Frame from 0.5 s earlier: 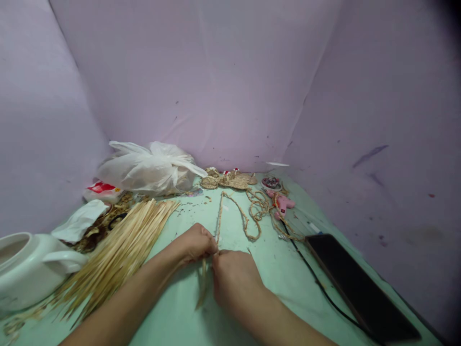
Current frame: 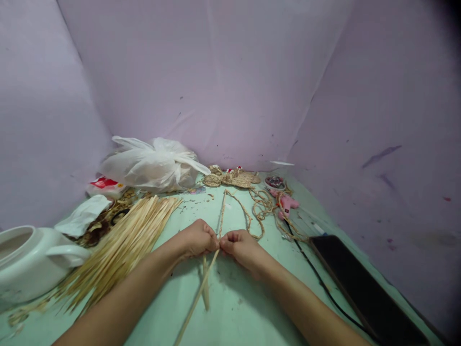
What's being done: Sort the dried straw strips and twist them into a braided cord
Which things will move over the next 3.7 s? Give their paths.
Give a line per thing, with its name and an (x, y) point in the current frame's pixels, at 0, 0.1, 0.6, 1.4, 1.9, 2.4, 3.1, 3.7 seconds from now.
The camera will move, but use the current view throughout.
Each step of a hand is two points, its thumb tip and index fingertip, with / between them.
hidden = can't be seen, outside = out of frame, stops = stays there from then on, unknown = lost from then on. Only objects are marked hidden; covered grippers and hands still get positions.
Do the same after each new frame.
single dried straw strip: hidden hidden hidden hidden hidden hidden (112, 209) (178, 278)
left hand: (215, 249)/(215, 252) (212, 251)/(212, 255) (208, 251)/(206, 259) (160, 212)/(160, 212) (166, 208)/(169, 211) unknown

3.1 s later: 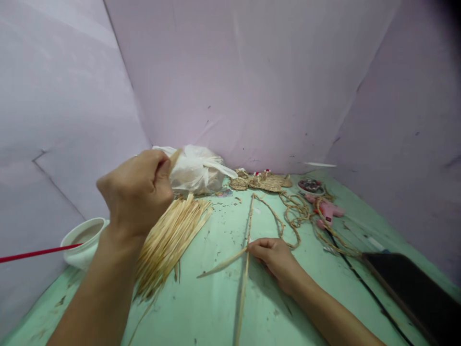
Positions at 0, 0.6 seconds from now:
single dried straw strip: (160, 207) (211, 275)
left hand: (169, 168)/(167, 169) (234, 250)/(235, 256)

